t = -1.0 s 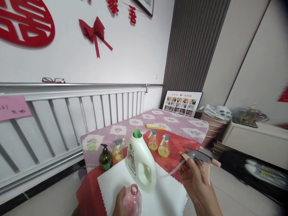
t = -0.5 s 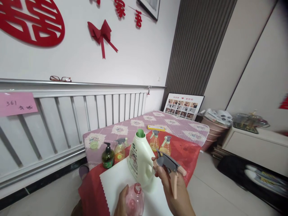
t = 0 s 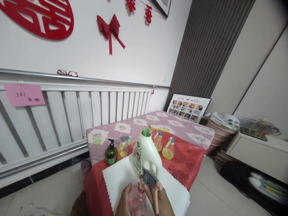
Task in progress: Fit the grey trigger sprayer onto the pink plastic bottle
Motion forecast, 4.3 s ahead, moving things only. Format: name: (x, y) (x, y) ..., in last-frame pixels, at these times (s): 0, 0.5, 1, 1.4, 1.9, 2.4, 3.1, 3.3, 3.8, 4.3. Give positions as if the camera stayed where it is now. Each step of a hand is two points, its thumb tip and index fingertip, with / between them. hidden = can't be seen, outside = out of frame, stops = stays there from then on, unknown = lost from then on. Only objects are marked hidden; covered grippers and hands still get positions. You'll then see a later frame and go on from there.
grey trigger sprayer: (150, 179) (149, 181) (148, 181) (145, 182) (143, 184) (140, 185) (139, 186) stops
pink plastic bottle: (137, 201) (137, 202) (137, 203) (137, 203) (137, 205) (136, 208) (138, 208) stops
right hand: (141, 186)/(140, 175) (144, 185)/(138, 178) (139, 190)/(136, 180) (139, 189)/(136, 184) (139, 191)/(140, 188) (137, 192)/(141, 189) (145, 184)/(144, 194) (139, 187)/(143, 191) (141, 195)/(141, 189) (142, 189)/(136, 178)

